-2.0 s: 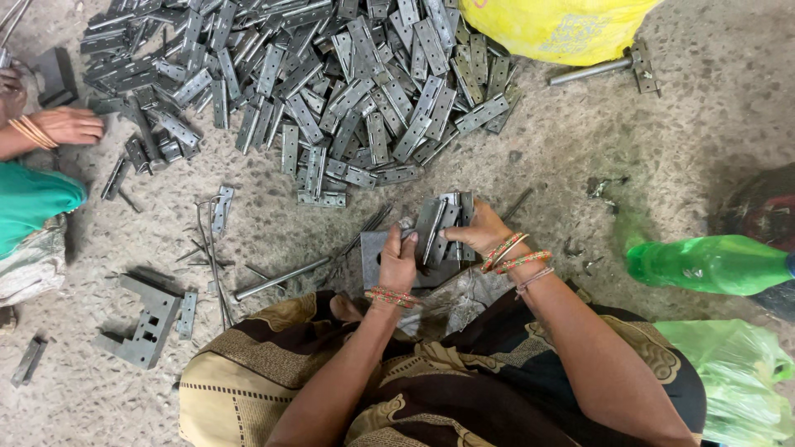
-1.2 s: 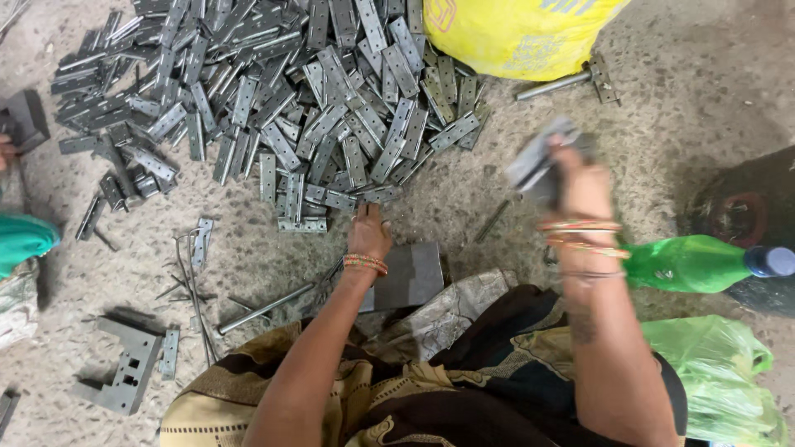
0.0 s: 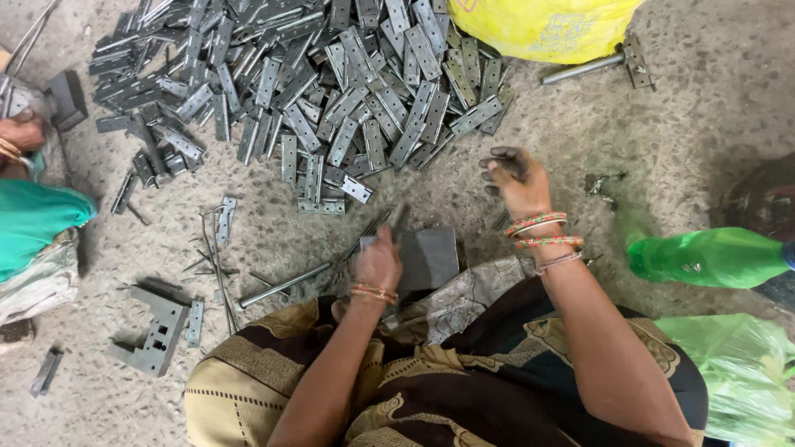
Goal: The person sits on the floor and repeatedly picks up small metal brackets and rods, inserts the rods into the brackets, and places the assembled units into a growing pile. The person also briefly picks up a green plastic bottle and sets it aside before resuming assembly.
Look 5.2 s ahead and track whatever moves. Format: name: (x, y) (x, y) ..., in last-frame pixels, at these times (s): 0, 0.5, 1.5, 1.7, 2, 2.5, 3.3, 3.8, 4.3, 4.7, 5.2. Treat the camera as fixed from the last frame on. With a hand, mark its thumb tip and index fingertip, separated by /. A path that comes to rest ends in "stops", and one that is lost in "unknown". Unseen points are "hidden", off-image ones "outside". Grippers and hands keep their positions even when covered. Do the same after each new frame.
steel hinge: (394, 221) (432, 224) (446, 212) (476, 191) (498, 176) (486, 184) (473, 196) (459, 204) (480, 188) (499, 169) (499, 167)
steel hinge: (355, 189) (355, 189) (355, 189) (355, 189) (349, 183) (380, 221) (415, 222) (429, 202) hidden hidden hidden
dark steel hinge: hidden hidden hidden hidden hidden hidden (376, 165) (376, 165) (376, 165) (383, 158) (374, 186)
left hand: (398, 243)/(387, 236) (428, 245)/(414, 240) (417, 217)/(416, 219) (378, 188)/(368, 192) (365, 177)/(334, 184) (380, 200)/(384, 203) (422, 243)/(407, 235) (427, 211)/(422, 211) (406, 176)/(401, 173) (399, 182)/(371, 167) (382, 198)/(367, 193)
right hand: (491, 165)/(492, 153) (434, 222)/(446, 213) (461, 199)/(456, 197) (477, 178)/(478, 175) (476, 169)/(484, 165) (477, 175)/(477, 170) (459, 192)/(462, 192) (450, 206)/(453, 194) (464, 179)/(474, 180) (483, 162)/(483, 160) (486, 165)/(484, 160)

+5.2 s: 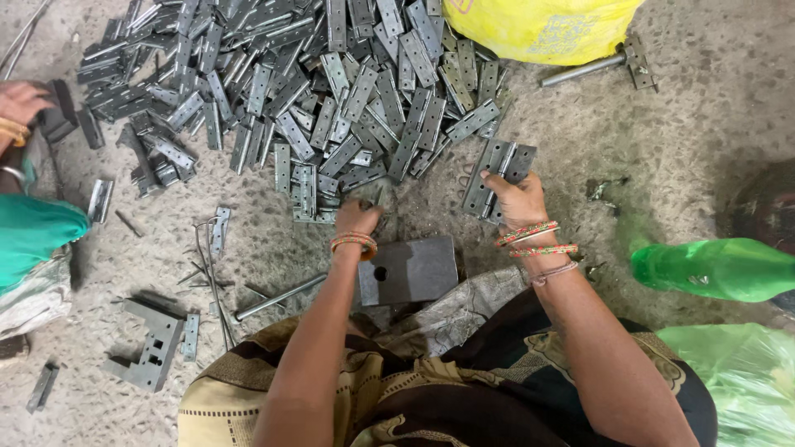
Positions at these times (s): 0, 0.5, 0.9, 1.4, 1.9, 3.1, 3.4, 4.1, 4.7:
steel hinge: (499, 178) (490, 185) (486, 191) (470, 198) (460, 205) hidden hidden hidden hidden
dark steel hinge: (370, 199) (341, 210) (405, 247) (436, 208) (433, 214) (405, 261) (399, 258) (426, 233) (412, 250)
metal rod hammer: (281, 297) (281, 297) (281, 297) (281, 297) (281, 297) (281, 297) (281, 297) (271, 303) (300, 244)
left hand: (380, 208)/(364, 203) (356, 223)/(343, 227) (406, 263)/(389, 245) (447, 213)/(428, 200) (435, 232)/(425, 217) (385, 254)/(391, 262) (392, 247)/(382, 234) (295, 283)/(298, 290) (311, 252)/(316, 252)
right hand: (486, 176)/(483, 171) (477, 185)/(477, 177) (474, 189)/(478, 188) (448, 200)/(452, 194) (442, 217)/(445, 203) outside (408, 234)/(409, 216) (441, 235)/(448, 200) (424, 246)/(420, 224)

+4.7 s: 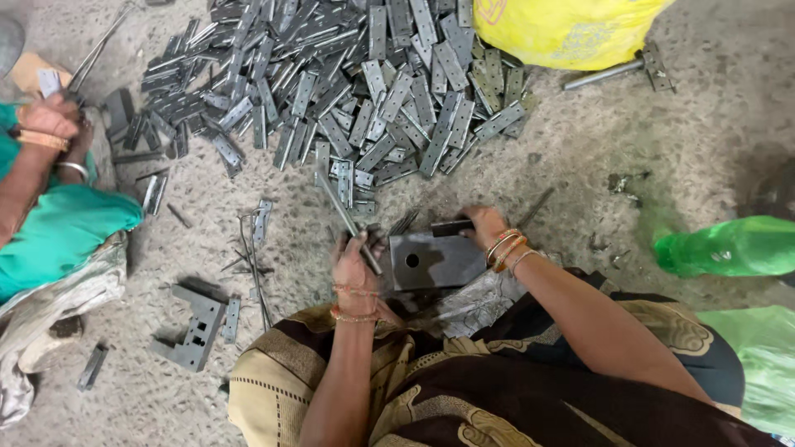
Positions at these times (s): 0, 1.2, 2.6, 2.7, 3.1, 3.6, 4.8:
dark steel hinge: (452, 227) (471, 235) (671, 190) outside hidden hidden hidden
metal rod hammer: (348, 221) (428, 272) (328, 254) (329, 252) (319, 253) (329, 252) (347, 242)
left hand: (358, 229)/(362, 229) (416, 303)/(413, 293) (356, 263)/(353, 265) (358, 262)/(355, 261) (355, 263)/(350, 257) (365, 262)/(365, 264) (441, 167)/(430, 163)
right hand: (458, 233)/(454, 212) (476, 244)/(469, 214) (713, 198)/(716, 177) outside outside (523, 196)/(521, 184) (497, 176)/(494, 169)

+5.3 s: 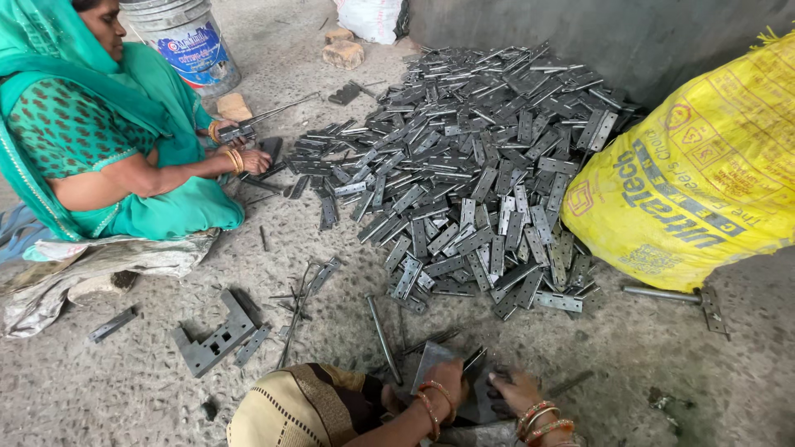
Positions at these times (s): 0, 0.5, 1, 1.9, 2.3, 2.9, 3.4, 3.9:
metal rod hammer: (384, 339) (384, 339) (374, 319) (475, 329) (458, 329) (472, 350) (467, 367) (464, 397)
brownish steel hinge: (473, 363) (507, 363) (494, 346) (487, 359) (486, 365) (493, 384) (495, 385) (502, 386)
left hand: (463, 381)/(457, 372) (426, 316)/(413, 316) (392, 341)/(382, 351) (460, 366)/(456, 355) (450, 354)/(444, 345) (460, 387)/(451, 378) (461, 387)/(445, 396) (448, 422)/(433, 425)
right hand: (487, 370)/(491, 370) (496, 350)/(506, 350) (489, 356)/(496, 329) (487, 360)/(488, 344) (483, 377)/(491, 353) (494, 384)/(505, 371) (490, 390)/(508, 369) (502, 386)/(518, 369)

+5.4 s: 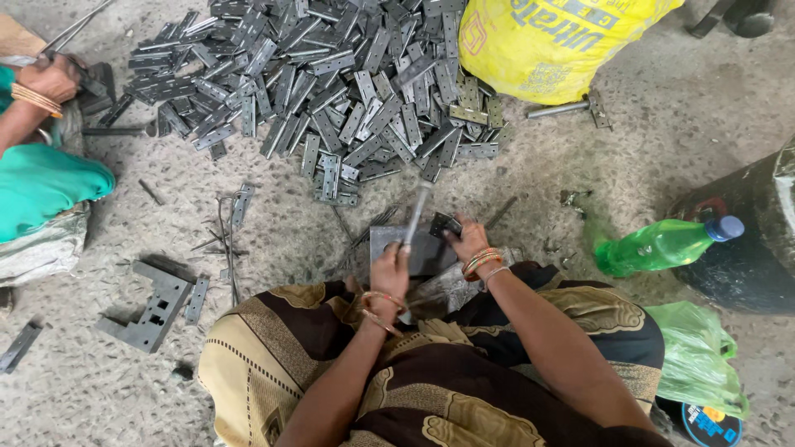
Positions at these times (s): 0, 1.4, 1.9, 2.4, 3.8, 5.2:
metal rod hammer: (414, 220) (302, 256) (317, 234) stops
shiny steel hinge: (329, 176) (329, 176) (329, 176) (330, 171) (447, 205) (450, 203)
left hand: (406, 243)/(399, 242) (359, 225)/(351, 226) (353, 185)/(341, 174) (343, 180)/(321, 167) (447, 209)/(446, 209) (432, 201)/(434, 208)
right hand: (436, 225)/(447, 203) (521, 176)/(521, 168) (479, 177)/(482, 169) (475, 178)/(477, 169) (455, 189)/(454, 188) (455, 192)/(454, 192)

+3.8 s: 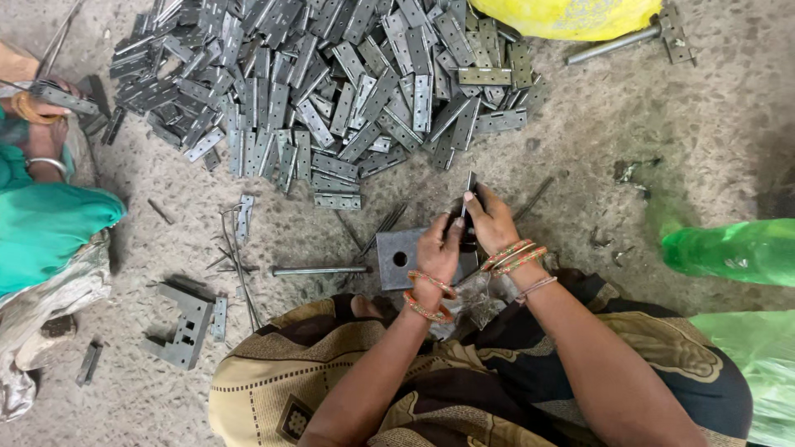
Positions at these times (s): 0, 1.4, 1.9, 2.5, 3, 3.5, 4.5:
shiny steel hinge: (466, 205) (469, 199) (490, 195) (502, 183) (499, 189) (489, 200) (465, 215)
steel hinge: (337, 200) (337, 200) (328, 198) (329, 197) (366, 194) (408, 213) (443, 216)
left hand: (460, 222)/(460, 219) (444, 209)/(448, 214) (355, 200)/(358, 182) (360, 200)/(363, 192) (377, 207)/(359, 217) (412, 239)/(396, 229) (441, 243)/(427, 231)
right hand: (469, 194)/(471, 188) (471, 195)/(470, 192) (476, 193)/(477, 189) (486, 179)/(484, 159) (488, 183)/(485, 175) (476, 197)/(474, 195) (446, 210)/(451, 206)

